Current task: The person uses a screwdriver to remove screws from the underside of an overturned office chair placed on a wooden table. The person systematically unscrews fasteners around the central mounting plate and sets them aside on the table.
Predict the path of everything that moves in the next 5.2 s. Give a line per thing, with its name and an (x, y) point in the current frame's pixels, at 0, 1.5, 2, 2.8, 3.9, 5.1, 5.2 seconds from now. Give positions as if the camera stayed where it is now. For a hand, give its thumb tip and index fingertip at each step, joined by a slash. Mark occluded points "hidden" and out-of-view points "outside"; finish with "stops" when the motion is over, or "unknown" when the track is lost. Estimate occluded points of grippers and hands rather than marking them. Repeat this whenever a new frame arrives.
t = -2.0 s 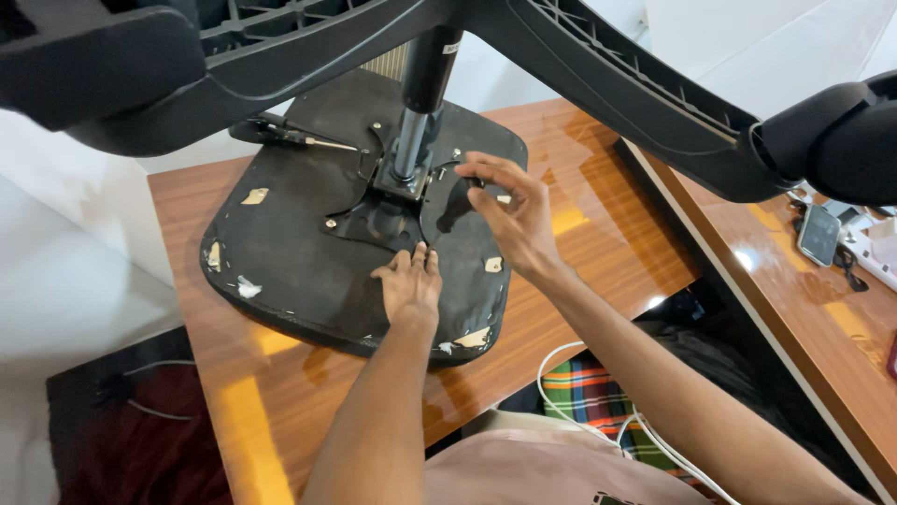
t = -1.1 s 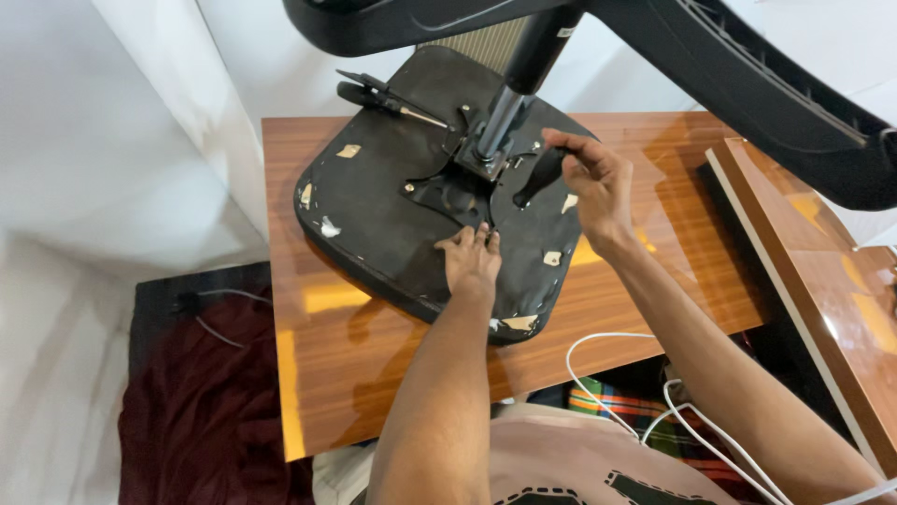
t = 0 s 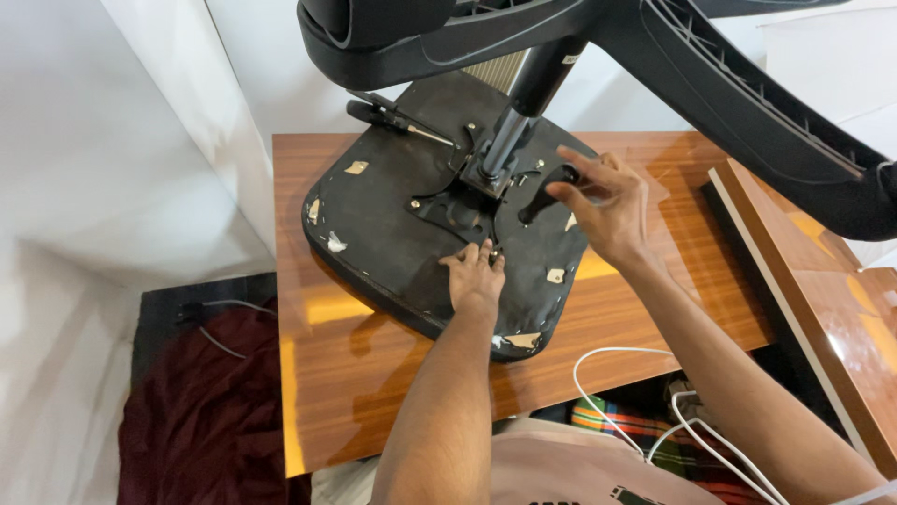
black-handled screwdriver: (547, 195) (535, 194) (543, 192) (529, 187) stops
right hand: (552, 193)/(561, 155) (518, 219)/(550, 159) (522, 215)/(556, 157) (508, 213)/(532, 151) (514, 207)/(537, 147) (510, 214)/(536, 152) (504, 213)/(537, 153)

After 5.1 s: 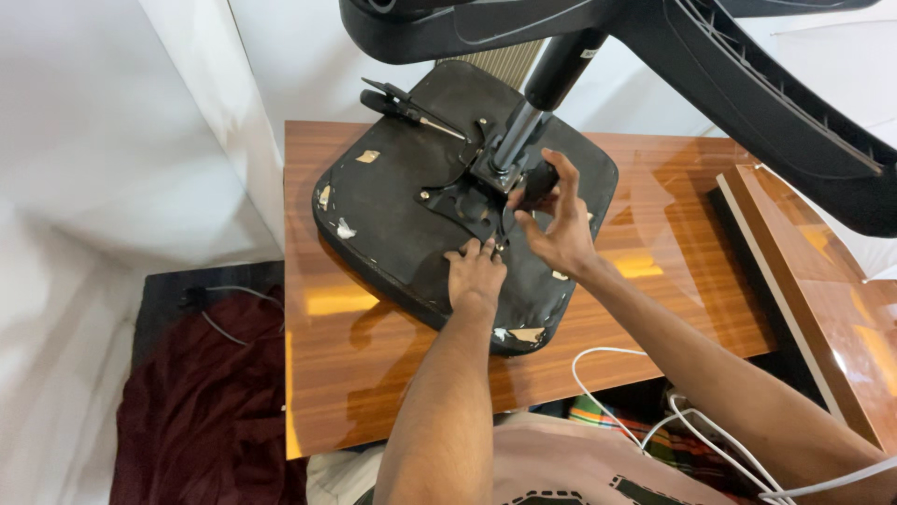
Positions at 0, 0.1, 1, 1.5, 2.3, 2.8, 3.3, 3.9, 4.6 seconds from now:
black-handled screwdriver: (537, 187) (535, 187) (546, 183) (554, 186) (555, 193) (561, 194) (561, 200) (596, 175) (622, 167)
left hand: (487, 281)/(494, 253) (487, 279)/(494, 253) (488, 280)/(496, 255) (486, 283)/(493, 255) (485, 278)/(492, 253) (485, 281)/(492, 255) (484, 280)/(491, 254) (494, 330)/(494, 261) (461, 327)/(493, 276)
right hand: (516, 212)/(545, 151) (510, 211)/(546, 152) (523, 208)/(560, 149) (526, 210)/(577, 153) (527, 211)/(570, 157) (530, 209)/(577, 164) (534, 218)/(576, 168) (561, 191)/(619, 142) (594, 176)/(649, 145)

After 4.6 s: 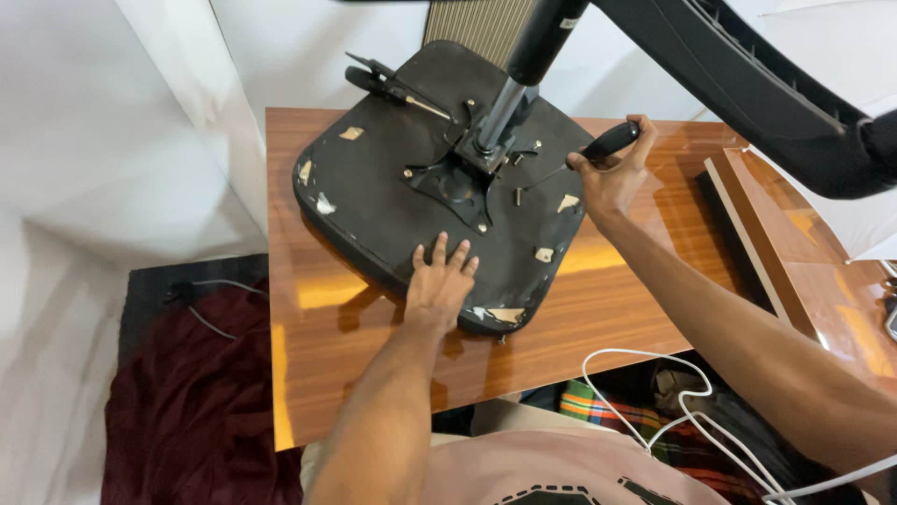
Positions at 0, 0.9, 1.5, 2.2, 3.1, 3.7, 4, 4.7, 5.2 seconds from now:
black-handled screwdriver: (603, 146) (602, 154) (600, 199) (514, 183) (518, 209) (510, 291) (505, 289) (504, 296) (510, 293)
black office chair: (479, 154) (493, 157) (488, 164) (498, 164) (494, 170) (499, 162) stops
left hand: (443, 311)/(475, 259) (424, 271)/(428, 237) (468, 298)/(445, 273) (806, 109)/(801, 143) (464, 318)/(456, 314) (492, 312)/(487, 303) stops
right hand: (575, 156)/(629, 122) (574, 160)/(628, 128) (594, 203)/(597, 179) (500, 198)/(517, 185) (510, 221)/(517, 208) (493, 311)/(503, 304) (485, 303)/(503, 303) (503, 305)/(505, 300) (502, 301)/(509, 296)

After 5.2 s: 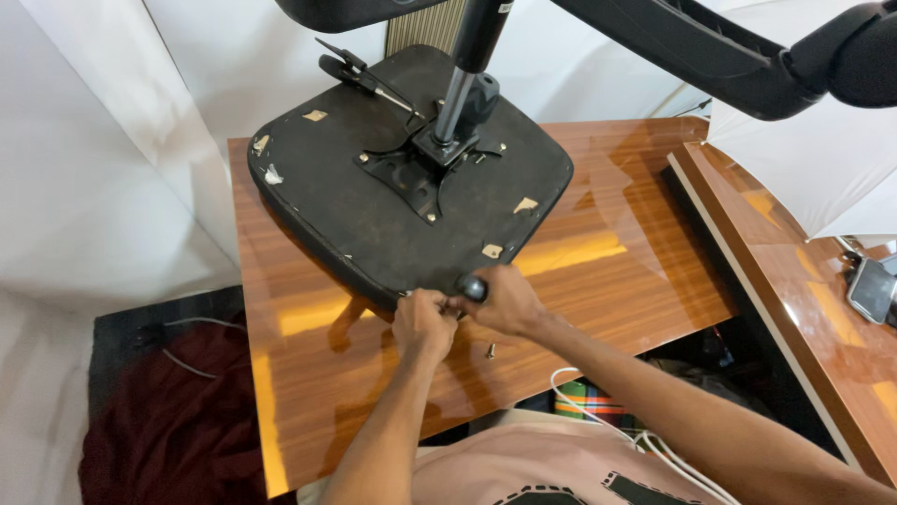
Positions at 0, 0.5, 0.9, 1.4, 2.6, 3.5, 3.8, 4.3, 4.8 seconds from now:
black-handled screwdriver: (472, 289) (536, 231) (530, 246) (526, 251) (506, 257) (512, 250) (508, 241) (501, 248) (493, 247)
right hand: (464, 298)/(472, 292) (532, 242)/(538, 203) (526, 260)/(534, 222) (516, 265)/(524, 224) (478, 280)/(520, 223) (486, 270)/(525, 216) (484, 263)/(516, 202) (474, 268)/(507, 212) (471, 270)/(501, 212)

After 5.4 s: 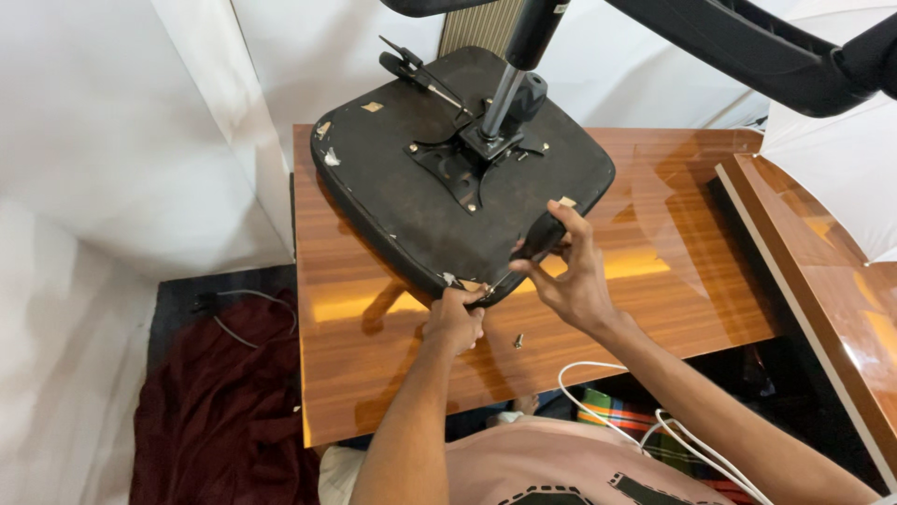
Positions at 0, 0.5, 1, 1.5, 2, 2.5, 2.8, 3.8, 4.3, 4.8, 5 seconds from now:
black-handled screwdriver: (538, 237) (543, 234) (541, 236) (530, 246) (535, 238) (542, 228) (538, 239) (534, 233) (533, 237) (527, 239) (519, 241)
right hand: (513, 262)/(552, 205) (514, 257)/(554, 196) (516, 262)/(550, 203) (513, 269)/(539, 215) (513, 263)/(545, 202) (511, 253)/(553, 190) (508, 266)/(545, 204) (512, 258)/(543, 196) (511, 265)/(538, 200) (503, 266)/(526, 209) (500, 260)/(518, 205)

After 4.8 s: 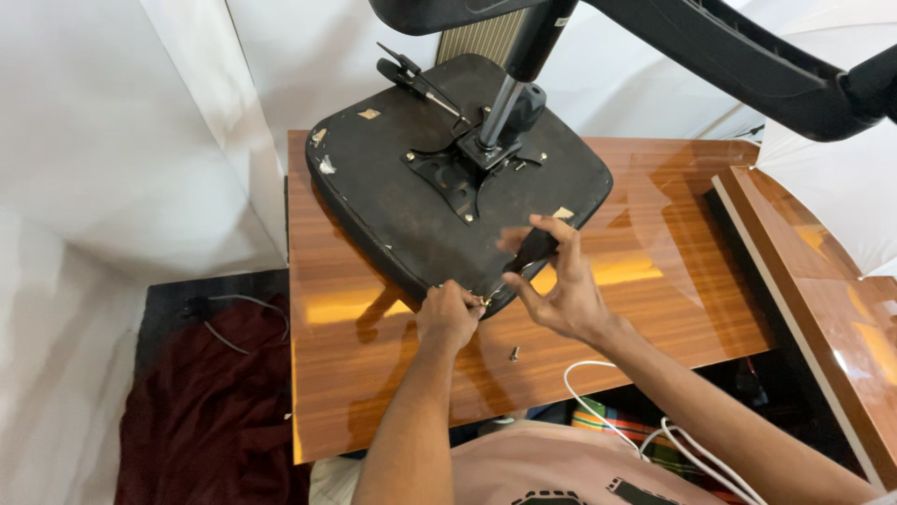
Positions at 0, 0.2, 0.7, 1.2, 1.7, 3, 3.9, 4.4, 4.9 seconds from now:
right hand: (506, 277)/(532, 221) (503, 270)/(523, 217) (509, 273)/(541, 210) (513, 275)/(549, 211) (507, 278)/(536, 222) (508, 276)/(534, 218) (503, 274)/(528, 213) (498, 273)/(530, 217) (501, 271)/(543, 212)

